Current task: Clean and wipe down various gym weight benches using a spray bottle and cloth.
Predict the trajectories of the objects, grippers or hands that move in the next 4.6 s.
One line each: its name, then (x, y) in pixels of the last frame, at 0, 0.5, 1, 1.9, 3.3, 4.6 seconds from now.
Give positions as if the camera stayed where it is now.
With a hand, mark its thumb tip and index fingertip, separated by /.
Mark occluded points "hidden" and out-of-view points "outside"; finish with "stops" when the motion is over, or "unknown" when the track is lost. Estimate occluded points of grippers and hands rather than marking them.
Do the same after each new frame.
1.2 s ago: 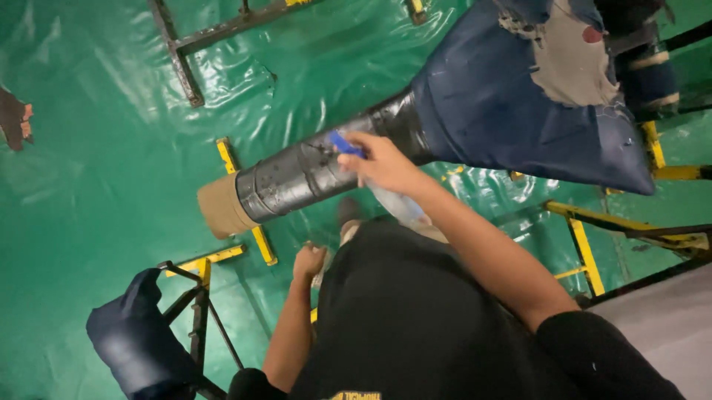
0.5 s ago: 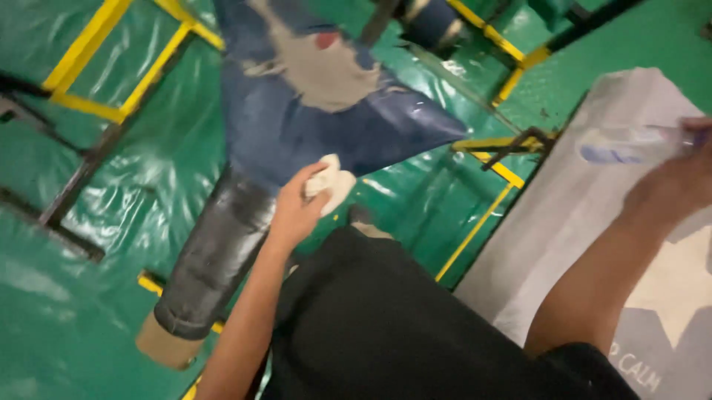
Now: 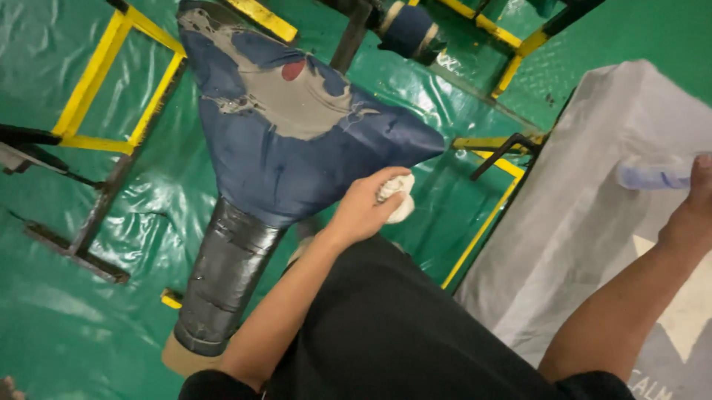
clear spray bottle with blue nozzle: (665, 174) (660, 216) (660, 216) hidden hidden hidden
white cleaning cloth: (397, 197) (412, 198) (447, 171) (399, 188) (447, 106) (235, 48)
left hand: (400, 197)/(404, 174) (416, 191)/(425, 168) (380, 210)/(372, 167) (293, 221)/(291, 203) (279, 243)/(274, 230) (261, 241)/(257, 233)
right hand: (707, 158)/(710, 144) (432, 210)/(445, 189) (436, 184)/(446, 159) (410, 209)/(410, 185) (417, 113)/(435, 84) (227, 66)/(206, 36)

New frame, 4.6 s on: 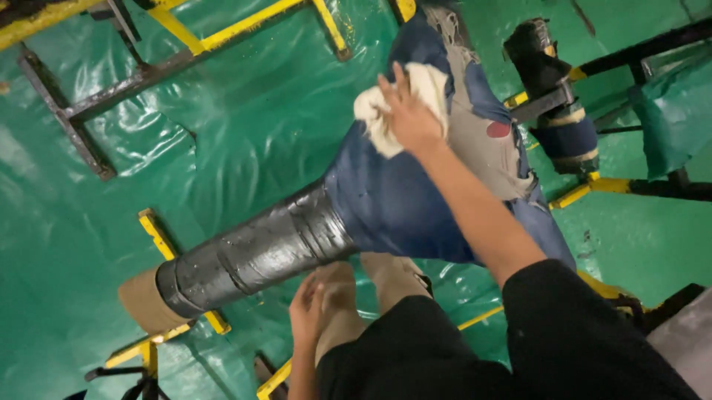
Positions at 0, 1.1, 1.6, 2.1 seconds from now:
white cleaning cloth: (400, 107) (458, 113) (436, 63) (586, 211)
left hand: (321, 288)/(317, 274) (334, 259)/(331, 246) (337, 258)/(334, 244) (320, 303)/(318, 284)
right hand: (382, 117)/(380, 83) (439, 125)/(444, 96) (413, 78)/(419, 58) (588, 221)/(583, 223)

